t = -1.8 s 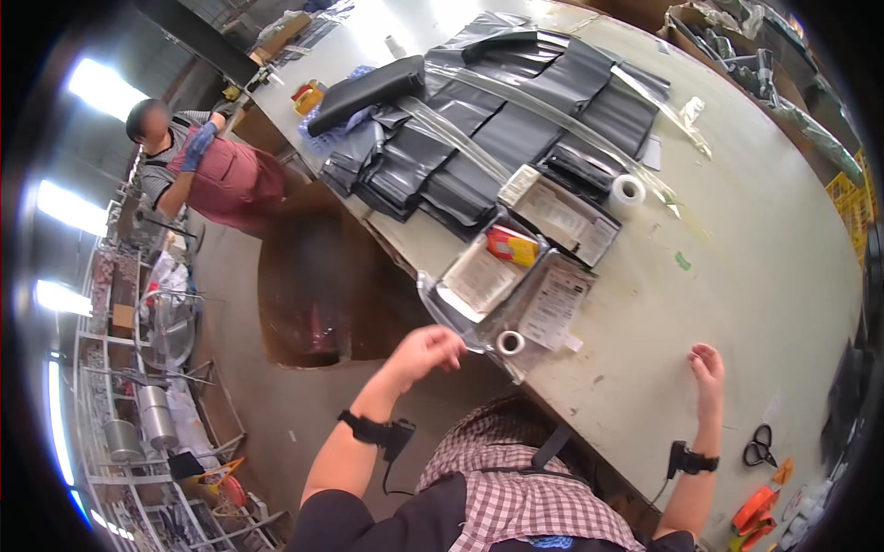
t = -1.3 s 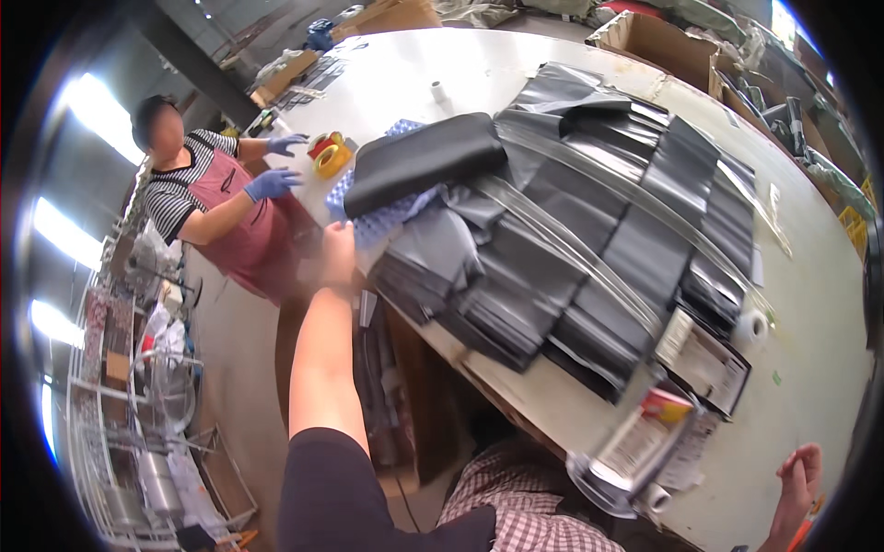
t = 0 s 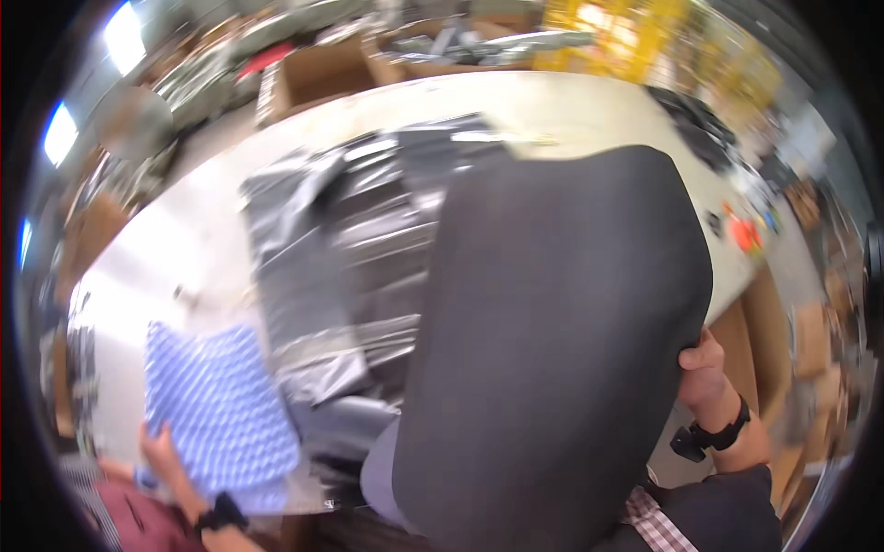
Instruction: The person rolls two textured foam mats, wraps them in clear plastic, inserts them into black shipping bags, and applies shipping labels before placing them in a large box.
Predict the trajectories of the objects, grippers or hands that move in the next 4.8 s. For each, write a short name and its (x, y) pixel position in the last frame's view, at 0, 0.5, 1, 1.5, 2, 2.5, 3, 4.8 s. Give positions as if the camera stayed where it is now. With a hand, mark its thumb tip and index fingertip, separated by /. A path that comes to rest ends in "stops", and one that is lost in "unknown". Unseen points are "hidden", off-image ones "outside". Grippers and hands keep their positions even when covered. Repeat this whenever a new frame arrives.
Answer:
black foam mat with ribbed printed face: (552, 345) (757, 364) (782, 365) (795, 305) (756, 218) (758, 180) (778, 198) (683, 250)
blue suction-cup bath mat: (221, 411) (449, 259) (740, 179) (685, 238) (647, 251) (727, 217) (718, 187) (718, 187)
right hand: (682, 360)/(656, 310) (781, 387)/(779, 366) (799, 388)/(796, 373) (817, 328)/(811, 316) (771, 228)/(763, 216) (780, 197)/(773, 184) (805, 223)/(798, 205) (711, 254)/(706, 252)

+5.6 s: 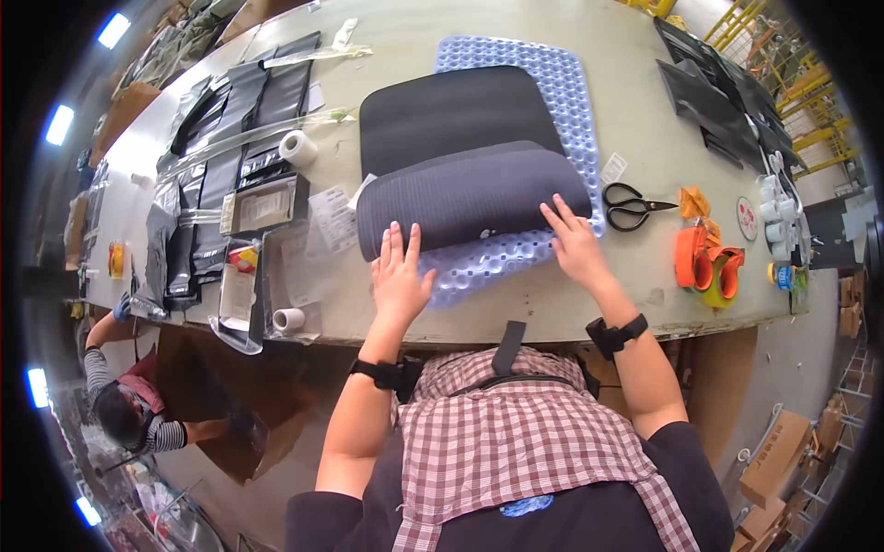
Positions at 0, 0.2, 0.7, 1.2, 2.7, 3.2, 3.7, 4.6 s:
black foam mat with ribbed printed face: (470, 172) (464, 168) (427, 161) (404, 154) stops
bunch of white shipping labels: (331, 221) (331, 221) (331, 221) (331, 221) (321, 286) (373, 270) (363, 289) (339, 299)
single white shipping label: (362, 190) (362, 190) (362, 190) (362, 190) (362, 190) (396, 190) (323, 168) (334, 304)
left hand: (431, 270)/(414, 222) (432, 269)/(417, 222) (390, 242)/(359, 226) (349, 241)/(324, 244) (320, 275)/(332, 265) (374, 275)/(379, 257) (350, 290)/(369, 261) (313, 284)/(337, 268)
right hand: (556, 238)/(544, 203) (558, 234)/(548, 203) (452, 156)/(450, 152) (395, 212)/(378, 201) (341, 261)/(358, 247) (403, 191)/(399, 178) (345, 193)/(337, 198) (354, 268)/(358, 256)

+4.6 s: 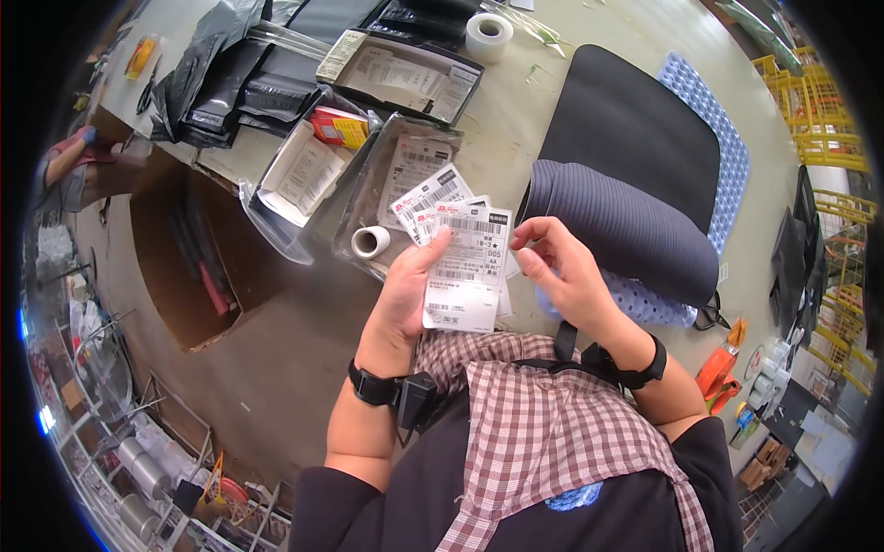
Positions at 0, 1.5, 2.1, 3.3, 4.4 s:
black foam mat with ribbed printed face: (628, 179) (628, 179) (628, 179) (628, 179) (628, 241)
bunch of white shipping labels: (456, 251) (484, 242) (475, 246) (420, 180) (420, 180)
single white shipping label: (467, 269) (540, 228) (575, 172) hidden hidden
left hand: (445, 225)/(478, 219) (463, 199)/(488, 204) (472, 227)/(477, 205) (446, 259)/(449, 239) (510, 226)/(495, 207)
right hand: (523, 249)/(526, 232) (556, 201)/(569, 208) (590, 186)/(590, 172) (541, 201)/(535, 172) (695, 309)/(691, 291)

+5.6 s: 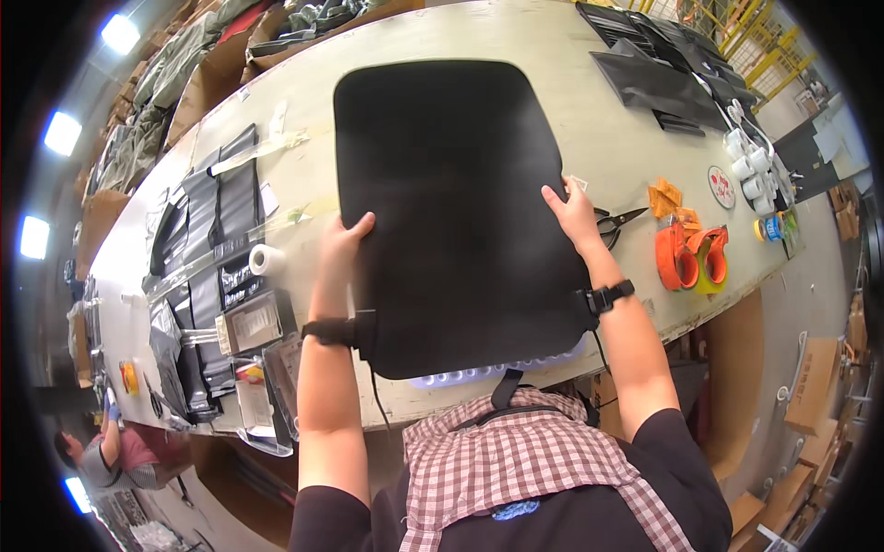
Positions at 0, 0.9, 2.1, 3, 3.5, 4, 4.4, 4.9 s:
black foam mat with ribbed printed face: (459, 221) (471, 247) (474, 241) (472, 251) (472, 257) (468, 254) (463, 234) (460, 195)
black foam mat with ribbed printed face: (461, 228) hidden (489, 336) stops
left hand: (373, 213)/(371, 208) (400, 339)/(384, 329) (477, 330)/(476, 312) (442, 306)/(415, 299) (460, 316)/(444, 308) (464, 277)/(446, 270) (459, 218)/(449, 231) (457, 188)/(449, 188)
right hand: (545, 188)/(560, 178) (572, 312)/(589, 295) (519, 323)/(516, 305) (526, 292)/(538, 289) (515, 303)/(525, 292) (495, 270)/(502, 265) (480, 248)/(484, 244) (469, 187)/(475, 186)

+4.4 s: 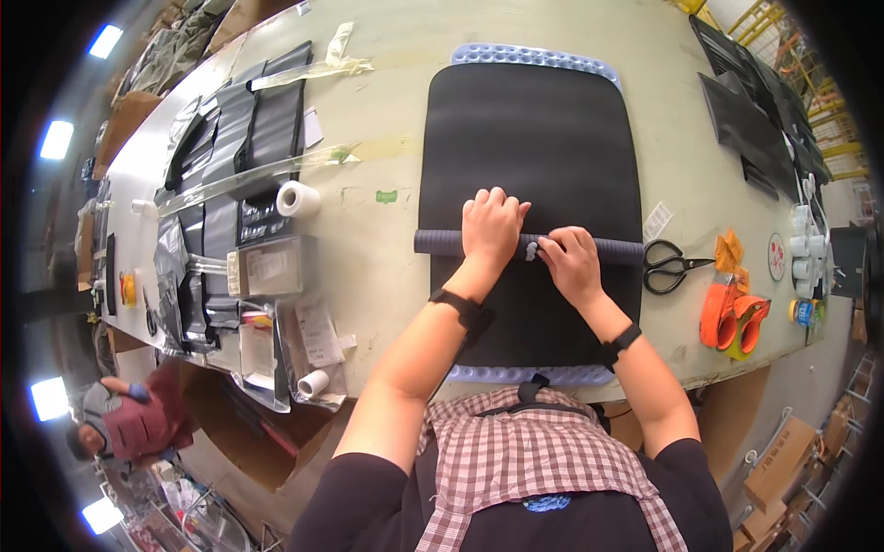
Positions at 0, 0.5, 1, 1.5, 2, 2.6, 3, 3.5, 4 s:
black foam mat with ribbed printed face: (530, 228) (535, 187) (525, 147) (535, 318) (530, 301) (531, 294) (531, 328) (527, 339) (547, 311)
black foam mat with ribbed printed face: (532, 297) (532, 297) (532, 297) (532, 297) (532, 297) (532, 297) (534, 247) (543, 253) (546, 229)
left hand: (527, 205)/(512, 216) (534, 172)/(525, 170) (507, 157)/(499, 133) (476, 330)/(481, 303) (507, 300)/(499, 282) (487, 370)/(517, 349) (495, 365)/(507, 353) (495, 364)/(496, 357) (502, 295)/(496, 285)
right hand: (541, 245)/(547, 243) (547, 175)/(553, 176) (544, 160)/(546, 136) (562, 319)/(561, 301) (530, 307)/(549, 278) (537, 302)/(535, 279) (540, 334)/(534, 313) (535, 342)/(529, 323) (576, 325)/(574, 302)

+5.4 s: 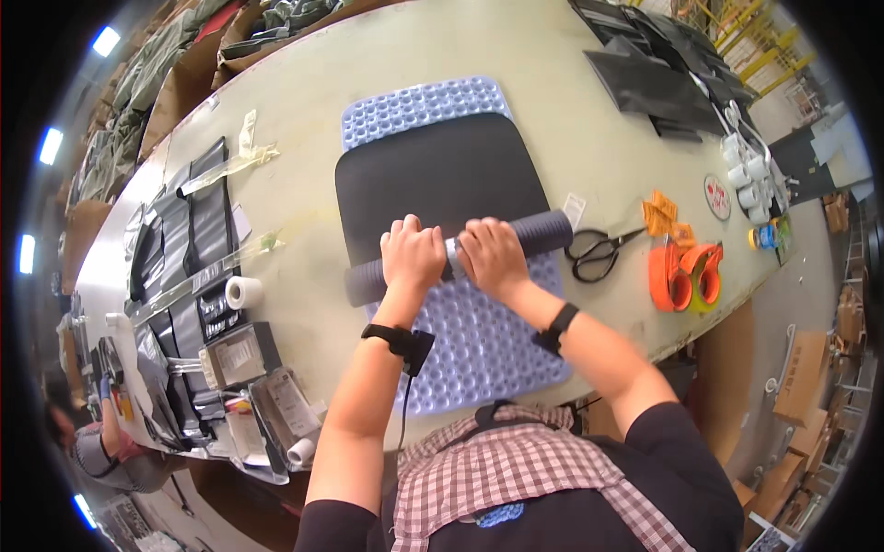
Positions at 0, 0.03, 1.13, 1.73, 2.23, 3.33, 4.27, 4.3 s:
black foam mat with ribbed printed face: (456, 258) (457, 256) (456, 275) (469, 345) (471, 332) hidden hidden hidden
black foam mat with ribbed printed face: (442, 204) (443, 202) (462, 243) (471, 302) (472, 291) (359, 373) (342, 251) (341, 249)
blue suction-cup bath mat: (463, 304) (463, 304) (463, 304) (449, 240) (454, 231) (453, 270) (437, 196) (439, 195)
left hand: (445, 241)/(436, 239) (445, 231)/(438, 229) (472, 397)/(480, 361) (454, 388)/(455, 383) (452, 342)/(439, 337) (445, 383)/(442, 331) (425, 174)/(412, 197) (421, 178)/(407, 202)
right hand: (460, 227)/(471, 226) (462, 228)/(472, 226) (490, 280)/(474, 250) (498, 339)/(487, 323) (507, 326)/(494, 292) (526, 351)/(505, 311) (453, 185)/(468, 184) (454, 184)/(470, 184)

